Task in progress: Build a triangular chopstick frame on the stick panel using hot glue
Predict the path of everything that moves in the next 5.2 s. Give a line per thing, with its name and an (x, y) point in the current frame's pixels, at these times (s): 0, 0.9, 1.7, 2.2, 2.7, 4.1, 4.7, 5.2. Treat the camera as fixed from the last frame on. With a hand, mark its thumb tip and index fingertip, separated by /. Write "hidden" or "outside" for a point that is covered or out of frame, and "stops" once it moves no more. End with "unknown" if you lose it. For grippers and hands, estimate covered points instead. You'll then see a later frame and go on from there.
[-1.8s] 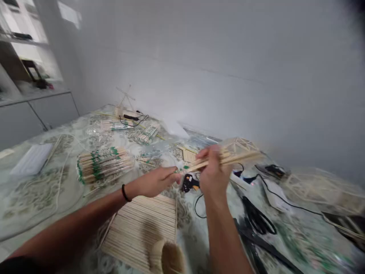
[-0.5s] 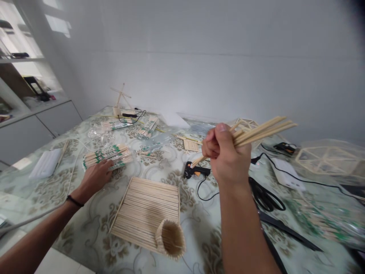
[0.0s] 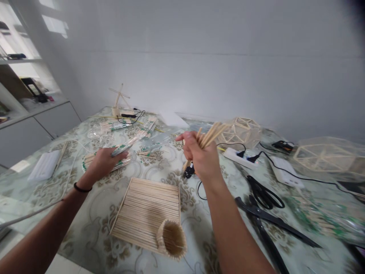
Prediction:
bundle of bare wooden chopsticks: (202, 143) (173, 145) (174, 144) (171, 151) (186, 147) (193, 150) (174, 159) (167, 157)
clear chopstick packet with green print: (127, 146) (159, 138) (159, 138) (158, 148) (162, 157) hidden hidden hidden
clear chopstick packet with green print: hidden hidden hidden hidden hidden hidden (120, 167) (138, 146)
left hand: (126, 154)/(119, 162) (168, 151)/(154, 157) (168, 155)/(155, 159) (166, 160)/(160, 164) (168, 161)/(162, 168) (118, 170)/(110, 169) (115, 172)/(112, 173) (140, 155)/(135, 158)
right hand: (184, 131)/(178, 142) (164, 144)/(161, 149) (163, 145)/(161, 146) (160, 153)/(166, 161) (169, 140)/(165, 149) (182, 134)/(191, 154) (162, 149)/(171, 163) (153, 151)/(153, 151)

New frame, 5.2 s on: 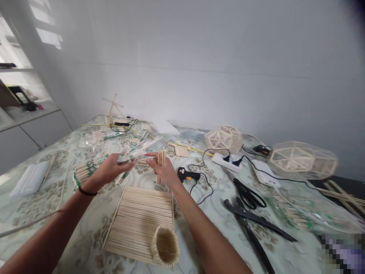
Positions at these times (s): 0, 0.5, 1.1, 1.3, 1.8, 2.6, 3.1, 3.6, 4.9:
bundle of bare wooden chopsticks: (160, 164) (170, 157) (173, 155) (171, 155) (165, 161) (194, 150) (233, 152) (201, 156) (167, 165)
clear chopstick packet with green print: (132, 155) (156, 151) (156, 153) (156, 153) (156, 166) (165, 157) (153, 154) hidden hidden
left hand: (134, 163)/(129, 166) (157, 159)/(153, 162) (159, 161)/(159, 163) (159, 160)/(158, 164) (155, 170)/(149, 176) (163, 168)/(160, 176) (151, 162)/(139, 164) unknown
right hand: (146, 159)/(147, 159) (156, 154)/(161, 155) (158, 152)/(159, 157) (156, 153)/(156, 157) (151, 162)/(154, 168) (188, 139)/(183, 147) (251, 134)/(236, 146) (206, 132)/(199, 148) (155, 157)/(163, 174)

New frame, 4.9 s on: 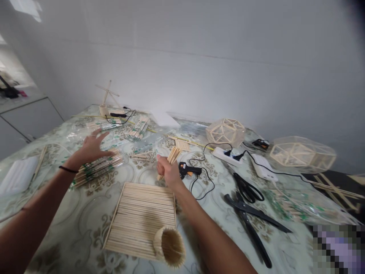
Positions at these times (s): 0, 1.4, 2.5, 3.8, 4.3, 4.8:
bundle of bare wooden chopsticks: (170, 161) (144, 174) (132, 164) hidden (144, 164) (144, 164)
left hand: (115, 152)/(107, 133) (137, 186)/(133, 187) (135, 170)/(133, 184) (157, 170)/(158, 168) (159, 171)/(156, 174) (148, 170)/(147, 173)
right hand: (157, 153)/(165, 171) (159, 183)/(158, 187) (134, 164)/(141, 172) (154, 171)/(158, 179) (152, 175)/(158, 184) (158, 179)/(161, 186)

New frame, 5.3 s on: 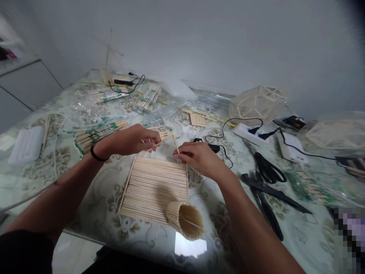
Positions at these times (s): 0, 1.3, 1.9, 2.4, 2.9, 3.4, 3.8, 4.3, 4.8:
black hot glue gun: (207, 145) (207, 145) (207, 145) (207, 145) (207, 145) (207, 145) (207, 145) (203, 148) (186, 152)
left hand: (156, 146)/(154, 149) (154, 148)/(151, 153) (154, 147)/(150, 152) (154, 148)/(151, 153) (154, 149)/(152, 154) (152, 150)/(151, 153) (150, 149)/(149, 153) (147, 148)/(145, 150) (142, 147)/(140, 149)
right hand: (174, 154)/(175, 160) (175, 157)/(178, 164) (175, 158)/(180, 165) (175, 158)/(180, 165) (174, 159)/(179, 166) (174, 160)/(177, 165) (170, 151)/(168, 151) (206, 150)/(203, 147) unknown

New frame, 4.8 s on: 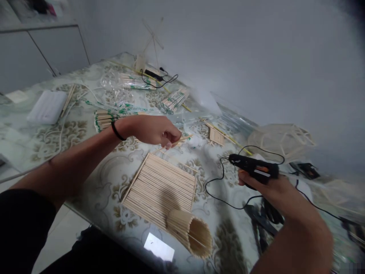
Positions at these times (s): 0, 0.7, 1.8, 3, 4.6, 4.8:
black hot glue gun: (203, 163) (171, 160) (163, 159) (164, 159) (217, 186) (217, 186)
single wooden chopstick: (178, 141) (178, 131) (175, 130) (173, 133) (177, 139) (175, 140)
left hand: (167, 145)/(165, 147) (163, 140)/(164, 143) (165, 133)/(167, 139) (163, 137)/(164, 141) (166, 141)/(165, 146) (169, 140)/(164, 147)

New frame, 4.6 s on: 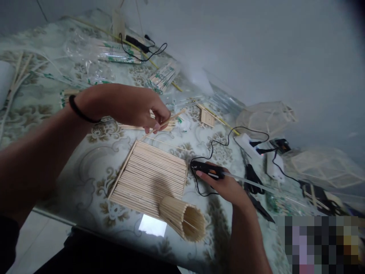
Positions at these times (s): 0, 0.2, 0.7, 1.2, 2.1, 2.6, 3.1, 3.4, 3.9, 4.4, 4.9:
black hot glue gun: (208, 170) (208, 170) (207, 170) (208, 170) (193, 141) (213, 148) (225, 148) (208, 151) (204, 154) (203, 156) (201, 157)
single wooden chopstick: hidden hidden hidden hidden hidden hidden (223, 127) (202, 134) (198, 137) (196, 141) (187, 143)
single wooden chopstick: (167, 123) (164, 124) (162, 125) (162, 125) hidden hidden hidden (166, 127) (169, 125) (173, 125) (183, 123)
right hand: (197, 172)/(199, 170) (197, 171)/(197, 169) (197, 171)/(198, 169) (195, 172)/(196, 170) (186, 148)/(191, 145) (209, 158)/(209, 153) (211, 153)/(208, 152) (194, 156)/(195, 157) (191, 158)/(191, 158) (190, 158)/(191, 159) (189, 159)/(189, 161)

